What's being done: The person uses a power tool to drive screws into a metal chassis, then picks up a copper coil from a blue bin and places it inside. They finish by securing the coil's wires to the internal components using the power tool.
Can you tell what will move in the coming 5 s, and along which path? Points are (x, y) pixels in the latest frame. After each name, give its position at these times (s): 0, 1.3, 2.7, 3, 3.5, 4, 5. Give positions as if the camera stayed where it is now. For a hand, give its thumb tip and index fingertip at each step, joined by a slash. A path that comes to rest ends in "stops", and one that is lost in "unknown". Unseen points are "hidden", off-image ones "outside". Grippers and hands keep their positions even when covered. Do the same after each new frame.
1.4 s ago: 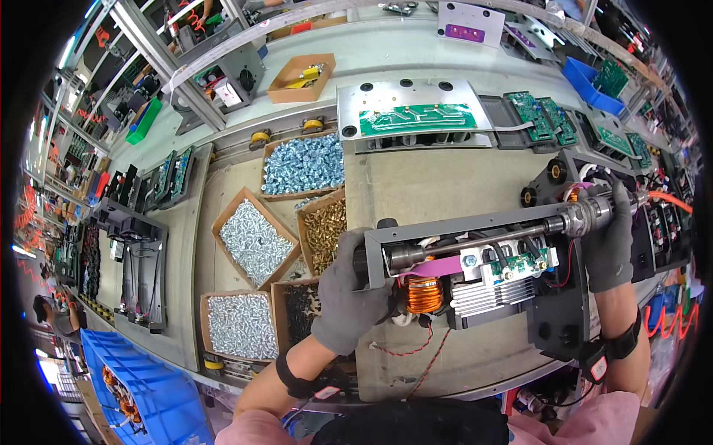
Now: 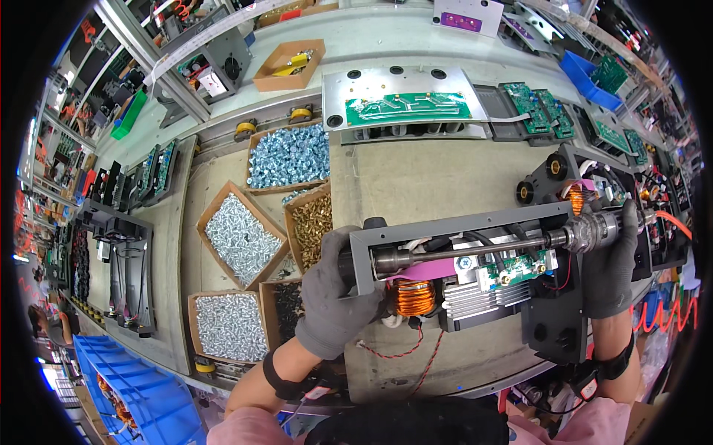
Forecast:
silver pneumatic wrench with long socket shaft: (593, 230) (683, 312) (682, 219) (659, 190) (643, 189) (642, 194) (643, 195)
metal chassis with copper coil and heat sink: (585, 189) hidden (634, 226) (609, 210) stops
left hand: (376, 277)/(356, 228) (370, 339)/(360, 281) (576, 178)/(562, 127) (544, 179)/(539, 133) (540, 179)/(536, 132) stops
right hand: (629, 204)/(610, 197) (667, 339)/(688, 225) (696, 211)/(692, 194) (670, 176)/(665, 170) (656, 173)/(650, 171) (655, 178)/(649, 175) (655, 181)/(649, 179)

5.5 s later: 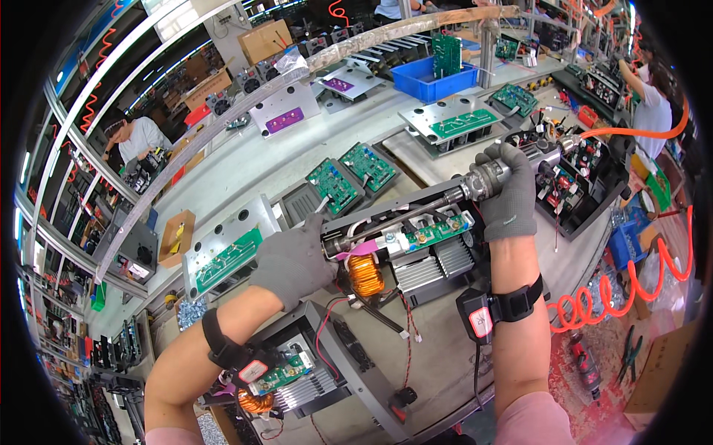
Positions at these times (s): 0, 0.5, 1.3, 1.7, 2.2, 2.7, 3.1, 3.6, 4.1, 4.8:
silver pneumatic wrench with long socket shaft: (496, 177) (495, 177) (499, 176) (499, 176) (516, 168) (478, 338) (333, 327) (377, 285) (358, 292) (372, 281)
metal chassis with copper coil and heat sink: (308, 376) (308, 376) (308, 376) (308, 376) (308, 376) (308, 376) (300, 371) (315, 363) (315, 357) (325, 354)
metal chassis with copper coil and heat sink: (419, 250) (418, 251) (419, 251) (421, 247) (421, 250) (425, 226) stops
orange air hose with loose curls: (635, 132) (631, 135) (629, 137) (630, 141) (646, 134) (634, 175) (534, 319) (546, 220) (562, 208) (563, 197)
left hand: (330, 267)/(310, 223) (328, 268)/(308, 223) (332, 267)/(311, 221) (333, 267)/(313, 224) (315, 272)/(298, 226) (192, 364)/(193, 349) (213, 364)/(219, 352) (227, 368)/(226, 349) (230, 365)/(228, 349) (237, 358)/(238, 342)
right hand: (503, 146)/(493, 149) (504, 146)/(495, 149) (508, 145)/(498, 148) (510, 147)/(497, 145) (529, 136)/(513, 130) (568, 300)/(529, 265) (334, 285)/(321, 273) (376, 242)/(367, 248) (359, 252)/(349, 260) (382, 240)/(368, 252)

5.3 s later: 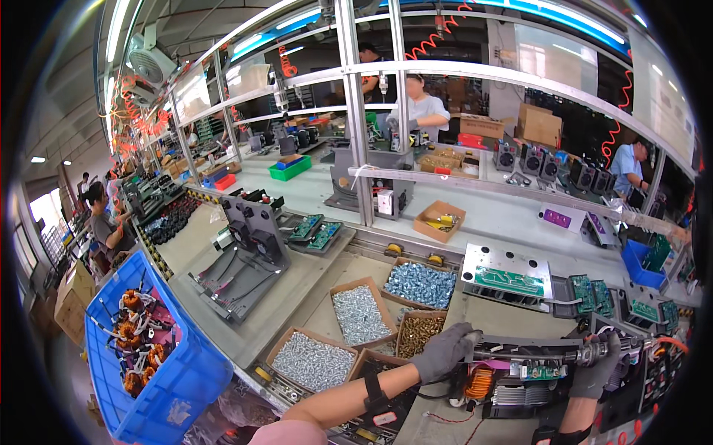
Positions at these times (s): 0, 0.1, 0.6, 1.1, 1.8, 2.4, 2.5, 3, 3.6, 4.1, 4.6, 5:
silver pneumatic wrench with long socket shaft: (593, 352) (594, 352) (593, 349) (635, 388) outside outside outside outside outside outside outside outside
left hand: (473, 339)/(471, 328) (472, 339)/(469, 328) (472, 339)/(472, 327) (521, 362)/(513, 343) outside outside outside outside outside outside outside outside

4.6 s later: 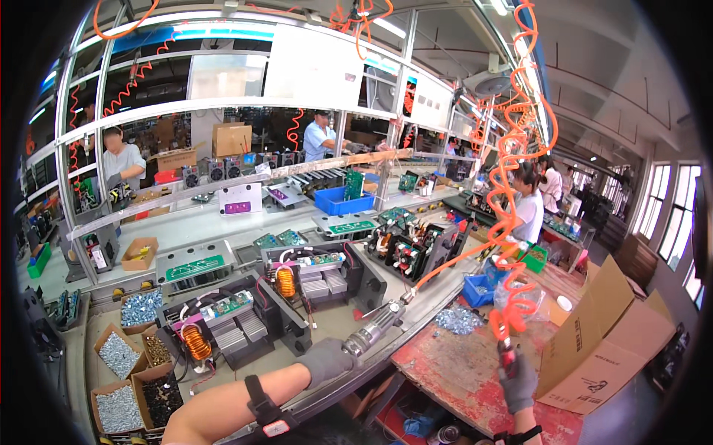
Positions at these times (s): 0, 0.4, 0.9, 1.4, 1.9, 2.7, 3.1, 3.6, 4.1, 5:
silver pneumatic wrench with long socket shaft: (370, 332) (387, 365) (420, 394) (442, 403) (379, 341) (274, 306) (196, 290) (153, 239) (136, 226) (156, 286)
red pneumatic screwdriver: (508, 358) (433, 366) (423, 306) (463, 301) (554, 347) hidden hidden hidden hidden hidden
orange air hose with loose curls: (462, 258) (571, 139) (555, 288) (583, 284) (459, 227) (353, 169) (305, 178) (217, 100) (210, 89) hidden
orange spiral air hose: (510, 273) (479, 286) (498, 243) (507, 165) (597, 181) (501, 240) stops
left hand: (364, 365)/(346, 357) (387, 381)/(374, 369) (403, 417)/(395, 404) (418, 421)/(419, 409) (368, 378)/(350, 366) (259, 359)/(249, 341) (191, 308)/(176, 286) (155, 273)/(148, 265) (146, 269)/(148, 270) (135, 288)/(138, 268)
right hand: (502, 368)/(518, 352) (423, 380)/(431, 349) (424, 272)/(414, 287) (458, 290)/(437, 275) (553, 336)/(557, 326) (337, 323)/(321, 289) (215, 282)/(207, 273) (154, 222)/(149, 215) (144, 201)/(127, 187) (226, 295)/(230, 273)

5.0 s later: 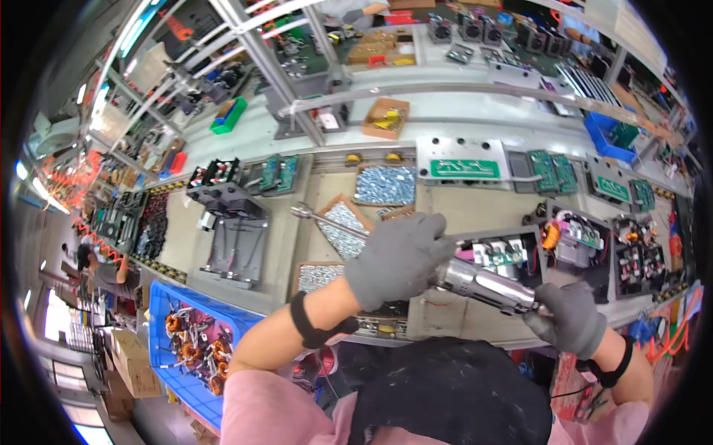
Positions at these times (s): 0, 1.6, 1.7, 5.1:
silver pneumatic wrench with long socket shaft: (462, 278) (407, 223) (410, 221) (231, 54)
left hand: (433, 268)/(444, 253) (466, 262)/(461, 247) (468, 264)/(464, 247) (189, 3)/(184, 11)
right hand: (526, 321)/(538, 300) (476, 274)/(472, 265) (476, 274)/(472, 265) unknown

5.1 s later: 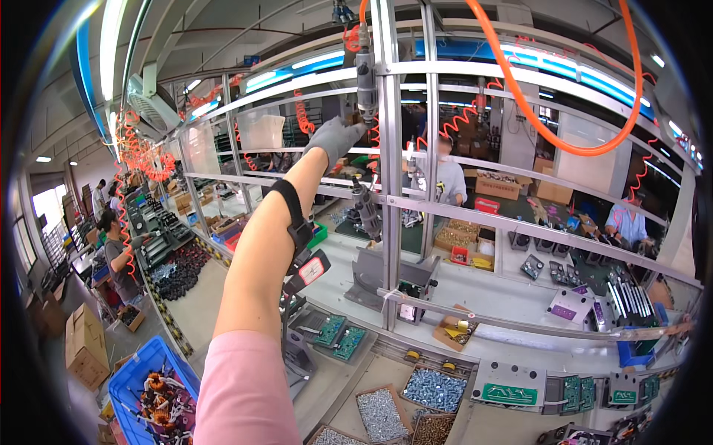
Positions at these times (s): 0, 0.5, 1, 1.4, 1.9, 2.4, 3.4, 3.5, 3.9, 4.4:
gray pneumatic screwdriver: (365, 80) (360, 71) (415, 165) (458, 420) outside outside (355, 431) (352, 428) (361, 431) outside
smooth orange air hose with metal coupler: (557, 142) (557, 142) (629, 133) hidden hidden hidden (567, 309) (589, 253) (587, 224) (587, 224)
left hand: (362, 128)/(347, 129) (373, 93)/(360, 96) (404, 206)/(387, 191) (420, 423)/(422, 396) outside outside outside/(340, 437) outside/(338, 435) outside/(346, 441) outside

